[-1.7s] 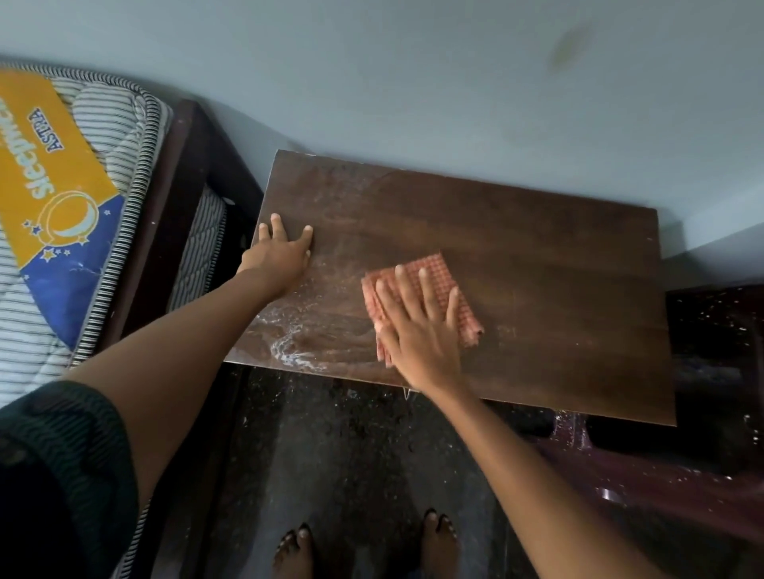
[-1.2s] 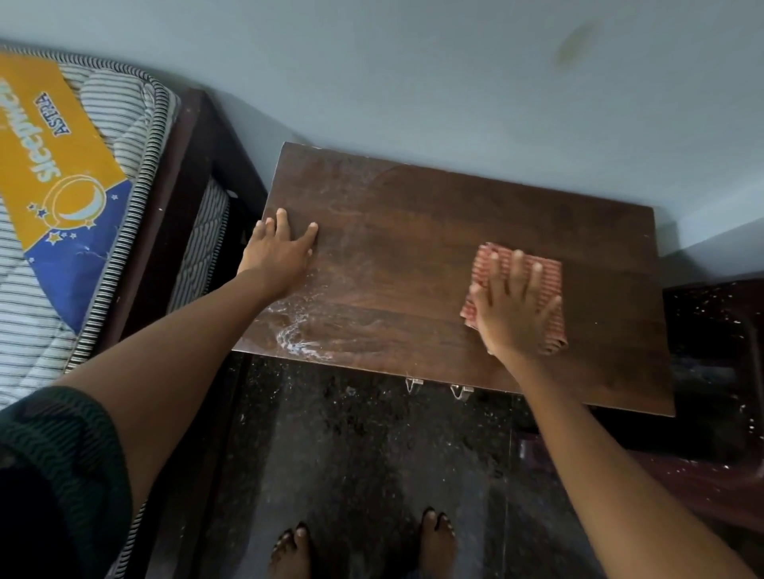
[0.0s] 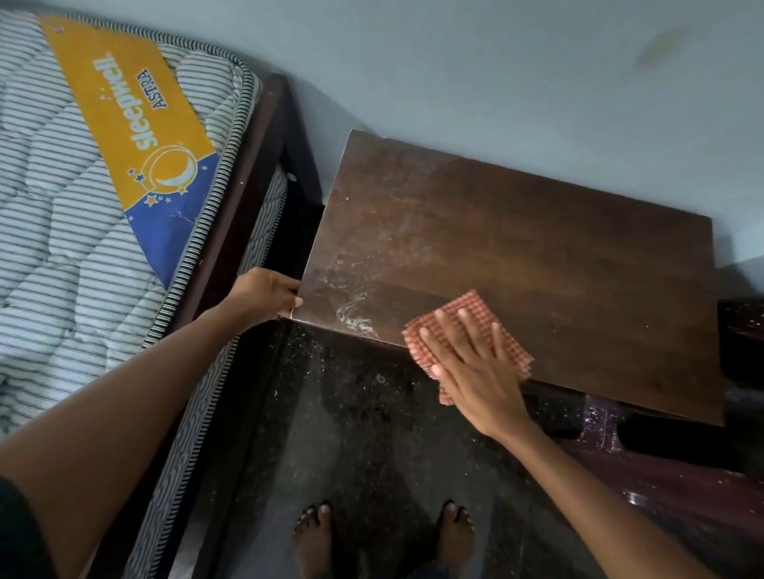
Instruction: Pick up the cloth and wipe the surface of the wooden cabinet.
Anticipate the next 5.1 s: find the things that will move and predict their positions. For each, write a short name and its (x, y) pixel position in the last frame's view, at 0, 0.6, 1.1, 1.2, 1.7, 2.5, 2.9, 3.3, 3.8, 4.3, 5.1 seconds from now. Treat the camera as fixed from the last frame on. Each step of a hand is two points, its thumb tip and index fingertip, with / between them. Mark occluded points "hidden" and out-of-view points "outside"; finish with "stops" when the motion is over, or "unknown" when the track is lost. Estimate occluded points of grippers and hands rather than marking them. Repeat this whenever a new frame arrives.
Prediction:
red checkered cloth: (467, 344) (366, 312) (331, 297) (326, 297) (388, 306) (463, 276) (458, 306) (421, 257) (455, 249) (448, 250) (436, 182)
left hand: (299, 300)/(301, 288) (295, 295)/(297, 298) (295, 255)/(300, 270) (295, 258)/(300, 264) (311, 250)/(309, 265) (349, 298)/(309, 277) (344, 302)/(315, 278) (341, 299)/(313, 267) (334, 301)/(318, 278) (332, 306)/(320, 284) (324, 303)/(313, 286)
right hand: (435, 368)/(427, 328) (353, 354)/(326, 307) (307, 330)/(288, 290) (300, 330)/(279, 292) (365, 333)/(348, 294) (432, 278)/(437, 242) (431, 325)/(421, 287) (386, 267)/(386, 232) (419, 246)/(436, 214) (418, 256)/(418, 226) (406, 183)/(412, 153)

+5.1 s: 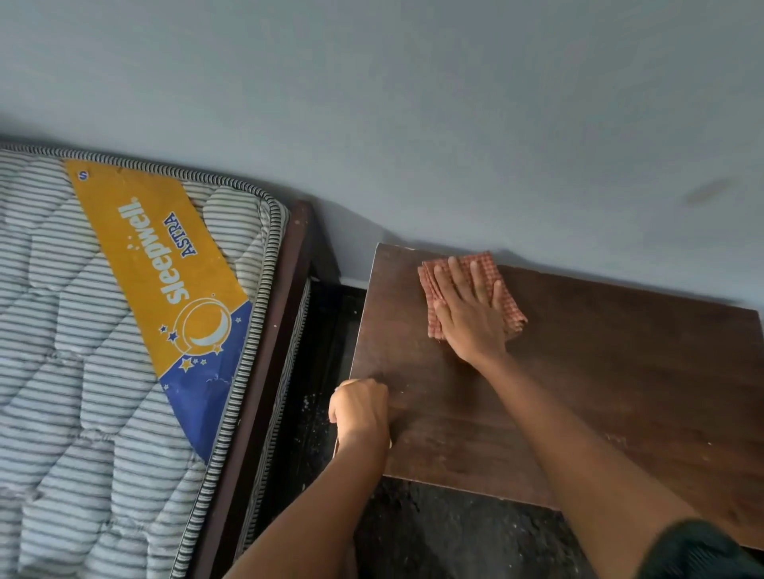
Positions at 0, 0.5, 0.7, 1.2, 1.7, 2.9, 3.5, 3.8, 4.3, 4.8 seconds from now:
red checkered cloth: (470, 297) (486, 334) (474, 295) (389, 324) (388, 350) (487, 294) (752, 362) outside (631, 486) (449, 459)
left hand: (361, 431)/(349, 410) (359, 434)/(354, 415) (360, 435)/(353, 418) (373, 434)/(352, 400) (310, 389)/(311, 404) (407, 338)/(413, 310) (565, 387)/(552, 360) (591, 411)/(575, 380) (527, 470)/(510, 428) (351, 478)/(351, 430)
right hand: (439, 299)/(442, 266) (454, 352)/(450, 308) (436, 291)/(450, 254) (357, 351)/(346, 314) (341, 375)/(342, 354) (450, 290)/(460, 257) (721, 337)/(742, 313) (741, 436)/(758, 404) (586, 476)/(602, 435) (407, 467)/(414, 414)

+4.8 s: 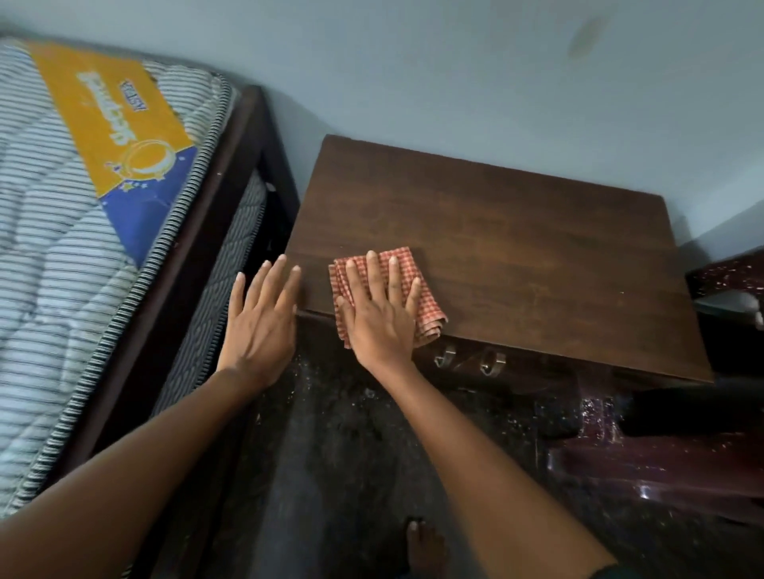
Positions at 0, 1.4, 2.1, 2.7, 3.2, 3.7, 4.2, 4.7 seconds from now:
red checkered cloth: (384, 297) (335, 299) (353, 326) (351, 339) (332, 340) (321, 334) (354, 350) (367, 356)
left hand: (287, 307)/(291, 272) (276, 301)/(279, 284) (268, 309)/(277, 310) (243, 307)/(280, 308) (225, 304)/(261, 297) (265, 315)/(281, 315) (264, 331)/(283, 317) (298, 338)/(289, 331)
right hand: (342, 296)/(352, 261) (305, 314)/(289, 277) (351, 338)/(315, 319) (351, 346)/(314, 333) (331, 350)/(296, 335) (315, 347)/(282, 332) (351, 361)/(318, 348) (372, 370)/(352, 355)

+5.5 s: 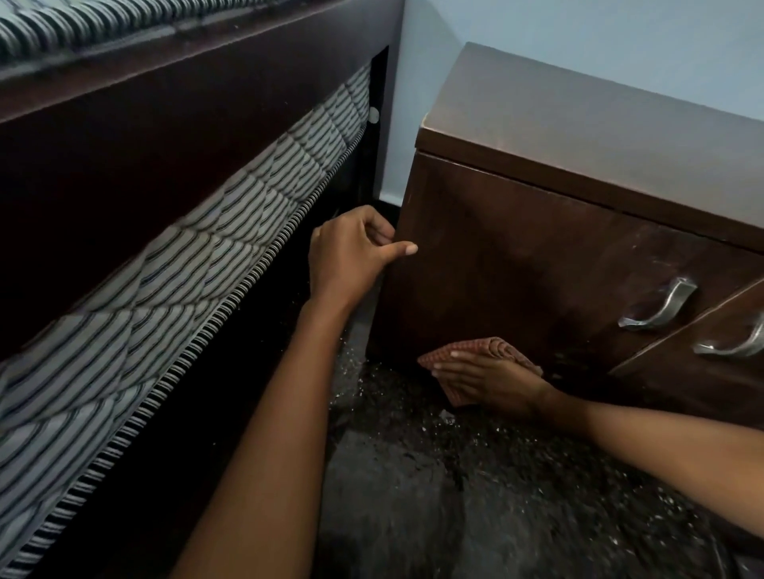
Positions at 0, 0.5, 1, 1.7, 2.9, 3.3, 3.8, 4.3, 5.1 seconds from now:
red checkered cloth: (477, 367) (402, 353) (407, 351) (464, 372) (562, 403) (523, 378) (487, 356) (523, 365) (480, 377)
left hand: (419, 246)/(393, 239) (418, 242)/(393, 237) (415, 245)/(392, 239) (421, 257)/(392, 243) (427, 278)/(386, 237) stops
right hand: (487, 391)/(459, 369) (384, 375)/(356, 358) (384, 361)/(358, 340) (466, 410)/(437, 375) (544, 427)/(541, 377) (517, 403)/(497, 360) (481, 371)/(451, 336) (511, 387)/(486, 345) (477, 393)/(445, 358)

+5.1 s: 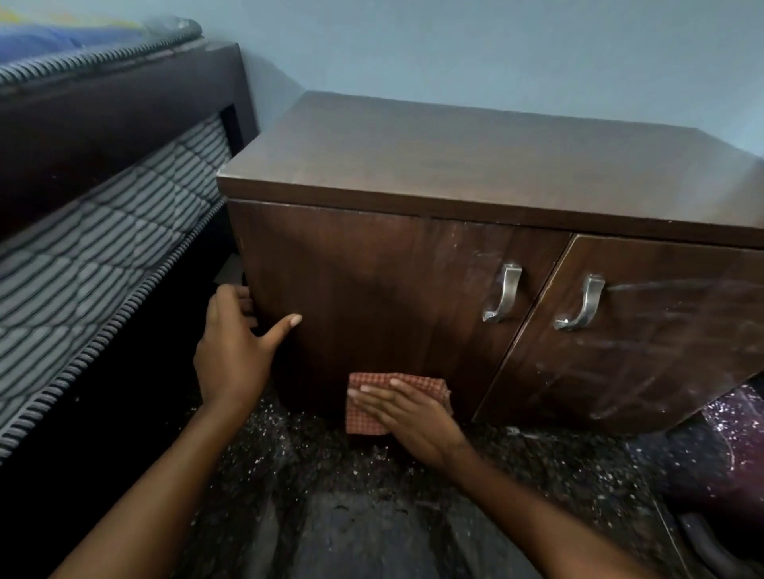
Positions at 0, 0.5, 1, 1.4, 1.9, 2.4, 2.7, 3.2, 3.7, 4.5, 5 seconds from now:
red checkered cloth: (396, 402) (404, 361) (430, 339) (437, 301) (298, 261) (422, 268) (449, 283) (437, 308) (440, 315) (503, 331) (506, 311)
left hand: (300, 313)/(253, 294) (293, 310)/(257, 295) (266, 306)/(256, 296) (264, 300)/(257, 299) (247, 317)/(253, 306) (251, 319)/(252, 295) (254, 314)/(251, 297) (252, 311)/(250, 294) (253, 309)/(249, 296) (253, 306)/(250, 295) (286, 305)/(252, 296)
right hand: (397, 419)/(358, 391) (386, 386)/(370, 336) (394, 351)/(436, 296) (394, 293)/(458, 255) (275, 282)/(263, 223) (380, 273)/(442, 218) (398, 276)/(482, 235) (405, 296)/(478, 271) (394, 301)/(469, 273) (519, 314)/(537, 277) (526, 298)/(537, 253)

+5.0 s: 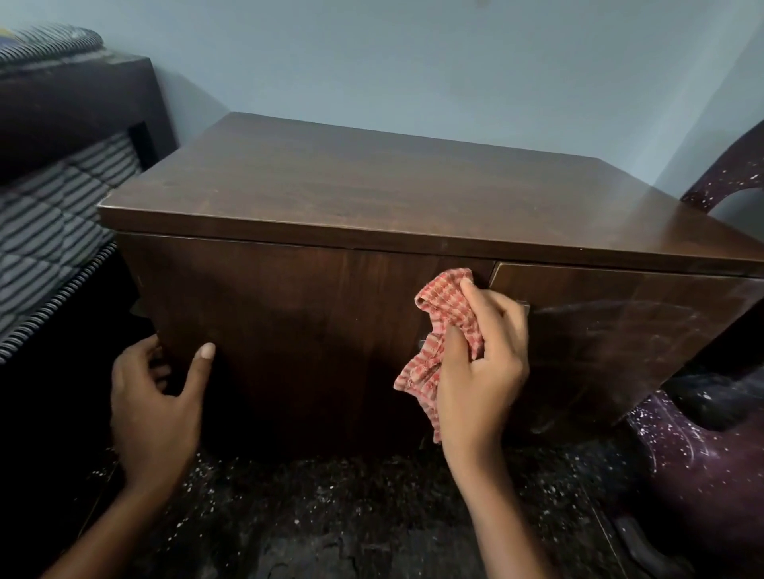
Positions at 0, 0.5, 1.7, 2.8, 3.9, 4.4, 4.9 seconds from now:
red checkered cloth: (439, 340) (436, 329) (441, 374) (410, 399) (687, 386) (644, 290) (647, 302)
left hand: (205, 344)/(165, 335) (209, 347)/(166, 334) (209, 349)/(163, 335) (211, 348)/(166, 334) (504, 268)/(525, 218) (517, 253)/(515, 220) (518, 249)/(512, 225)
right hand: (458, 326)/(465, 280) (441, 325)/(442, 293) (446, 350)/(454, 320) (423, 406)/(432, 374) outside/(735, 344) (569, 289)/(640, 245) (599, 289)/(666, 249)

